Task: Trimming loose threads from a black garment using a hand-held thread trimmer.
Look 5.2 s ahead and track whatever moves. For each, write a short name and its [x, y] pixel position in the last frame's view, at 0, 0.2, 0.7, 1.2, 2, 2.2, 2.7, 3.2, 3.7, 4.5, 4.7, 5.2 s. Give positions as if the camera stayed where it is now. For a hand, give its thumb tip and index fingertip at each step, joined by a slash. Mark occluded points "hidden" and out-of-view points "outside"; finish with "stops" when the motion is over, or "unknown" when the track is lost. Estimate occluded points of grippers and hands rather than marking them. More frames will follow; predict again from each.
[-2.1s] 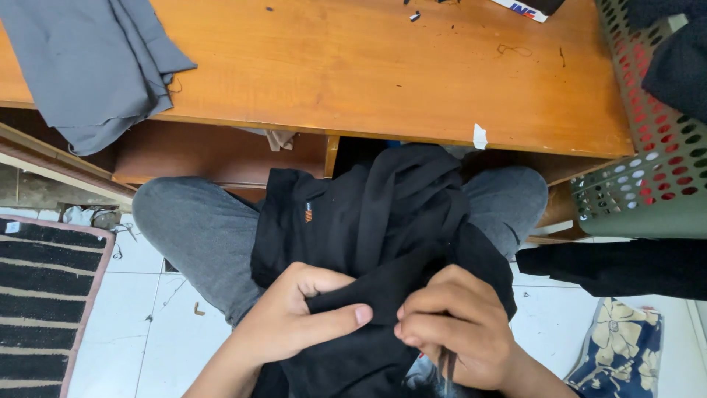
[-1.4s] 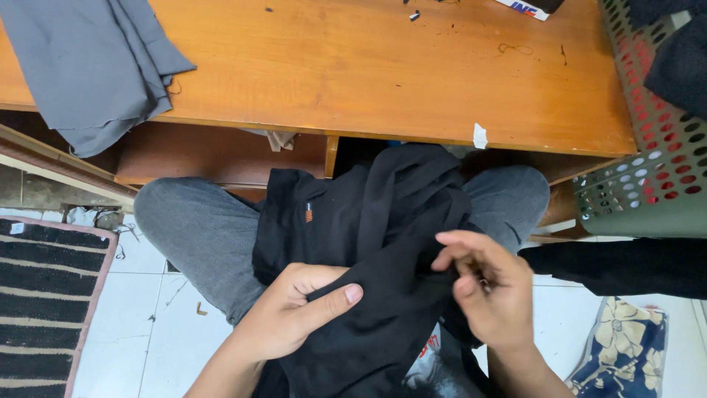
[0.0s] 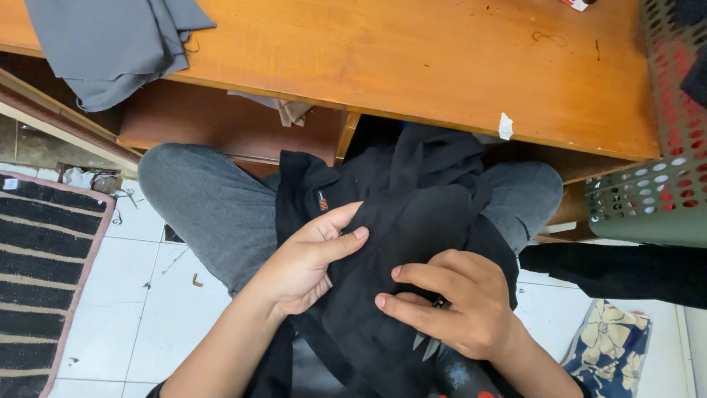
black garment: [392, 238] [391, 239] [398, 234] [403, 230] [422, 225] [422, 220] stops
metal thread snips: [431, 335] [424, 338] [462, 354] [467, 336] [465, 305] [460, 307] [433, 302] [425, 294] [444, 281] [422, 281] stops
left hand: [369, 231]/[395, 210] [369, 231]/[393, 208] [330, 204]/[326, 174] [374, 286]/[352, 305] [398, 289]/[408, 266] [396, 293]/[400, 264] [400, 300]/[391, 238] [400, 301]/[388, 244] [387, 287]/[374, 226] [389, 291]/[388, 240] stops
right hand: [392, 293]/[379, 294] [392, 295]/[386, 297] [427, 317]/[419, 324] [443, 304]/[431, 313] [461, 316]/[432, 266] [473, 329]/[440, 262] [428, 316]/[434, 275] [423, 305]/[428, 277] [444, 295]/[431, 258] [426, 289]/[421, 267] stops

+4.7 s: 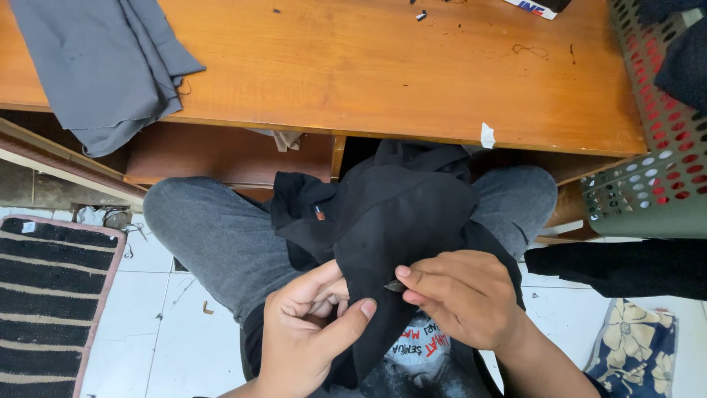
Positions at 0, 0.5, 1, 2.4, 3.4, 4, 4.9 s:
black garment: [398, 232] [399, 232] [399, 233] [399, 228] [400, 241] [392, 246] [392, 241]
metal thread snips: [401, 287] [401, 288] [402, 288] [425, 277] [397, 308] [475, 295] [423, 344]
left hand: [371, 300]/[369, 252] [371, 299]/[367, 248] [369, 297]/[365, 245] [368, 287]/[365, 252] [364, 280]/[329, 316] [357, 271]/[350, 283] [371, 301]/[345, 263]
right hand: [406, 294]/[400, 274] [405, 298]/[401, 275] [403, 298]/[400, 274] [374, 281]/[383, 261] [389, 286]/[392, 293] [468, 324]/[445, 292] [397, 312]/[410, 322]

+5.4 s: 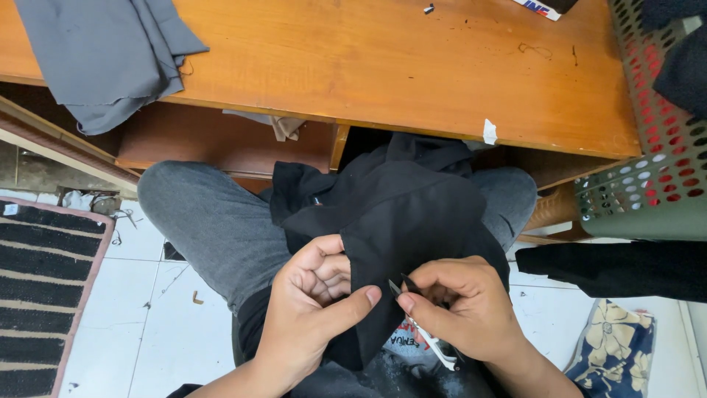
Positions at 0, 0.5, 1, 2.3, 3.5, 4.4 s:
metal thread snips: [423, 326] [421, 323] [422, 323] [410, 283] [415, 280] [499, 256]
left hand: [379, 290]/[367, 248] [377, 288]/[365, 243] [371, 285]/[355, 244] [372, 285]/[347, 243] [375, 286]/[355, 243] [381, 292]/[390, 289]
right hand: [399, 296]/[417, 305] [399, 293]/[416, 305] [400, 294]/[411, 303] [404, 287]/[402, 268] [402, 287]/[404, 264] [445, 240]/[493, 263]

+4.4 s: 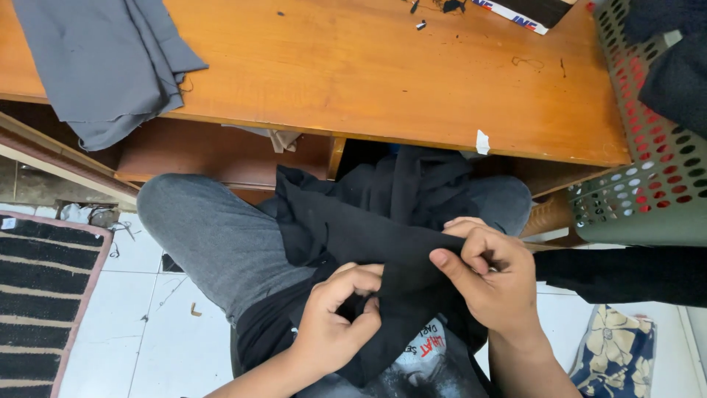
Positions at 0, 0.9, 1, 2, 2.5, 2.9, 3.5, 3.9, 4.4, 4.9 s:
black garment: [389, 241] [391, 241] [389, 243] [389, 241] [383, 241] [392, 244] [389, 215] [392, 204] [410, 214] [417, 216]
metal thread snips: [490, 265] [491, 253] [474, 265] [442, 332] [436, 288] [572, 275] [533, 257] [516, 249] [565, 205] [559, 210]
left hand: [376, 302]/[385, 299] [394, 300]/[391, 274] [403, 295]/[379, 280] [391, 290]/[385, 275] [390, 285]/[386, 281] [383, 281]/[378, 272] [262, 234]/[269, 172] [316, 204]/[292, 158] [308, 207]/[312, 228] [308, 209]/[313, 235]
right hand: [438, 251]/[485, 273] [443, 238]/[481, 269] [427, 250]/[467, 279] [398, 280]/[426, 304] [445, 275]/[433, 284] [524, 271]/[554, 290] [325, 355]/[385, 293] [474, 229]/[498, 257] [527, 197]/[555, 219] [530, 205]/[547, 218]

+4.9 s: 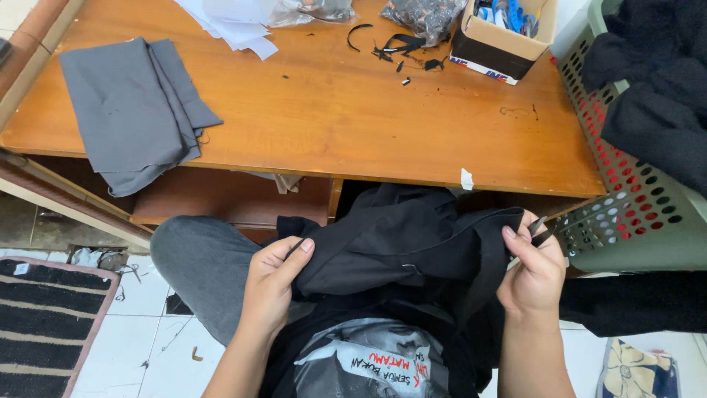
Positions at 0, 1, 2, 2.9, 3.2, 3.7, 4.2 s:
black garment: [407, 245] [396, 243] [389, 256] [382, 253] stops
metal thread snips: [532, 237] [539, 240] [588, 290] [434, 338] [446, 361] [445, 331] [423, 355]
left hand: [311, 242]/[315, 265] [321, 250]/[304, 231] [362, 287]/[332, 308] [379, 303]/[341, 328] [382, 306]/[332, 323] [383, 320]/[342, 330] [376, 314]/[346, 334]
right hand: [507, 233]/[523, 244] [510, 234]/[531, 249] [563, 252]/[581, 286] [412, 303]/[423, 333] [417, 317]/[429, 351] [451, 318]/[438, 338] [399, 329]/[407, 333]

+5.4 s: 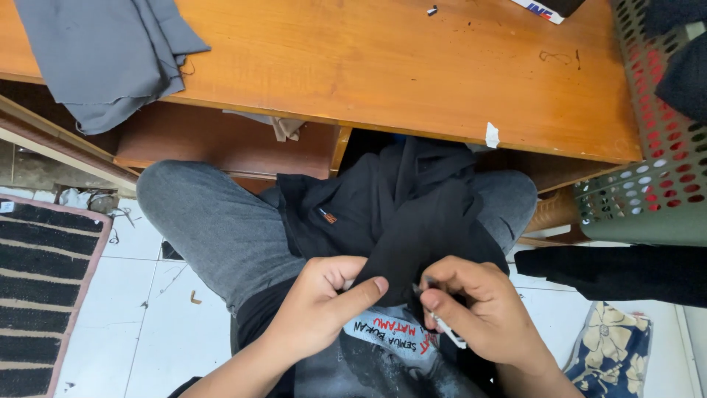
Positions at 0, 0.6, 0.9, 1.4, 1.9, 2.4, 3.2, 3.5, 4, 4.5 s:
metal thread snips: [440, 318] [408, 360] [441, 302] [448, 278] [438, 269] [438, 268] [435, 272] [434, 274] [437, 271] [434, 276]
left hand: [386, 278]/[342, 299] [399, 289]/[394, 268] [399, 299]/[382, 292] [400, 308]/[398, 276] [394, 296]/[402, 274] [394, 295]/[400, 274] [393, 295]/[399, 275] [395, 298]/[395, 283] [394, 296]/[401, 274] [392, 297]/[398, 278]
right hand: [425, 292]/[425, 300] [403, 373]/[388, 340] [434, 315]/[428, 286] [435, 282]/[420, 269] [420, 271]/[406, 268] [414, 271]/[401, 271] [413, 265]/[401, 279] [413, 268]/[401, 281] stops

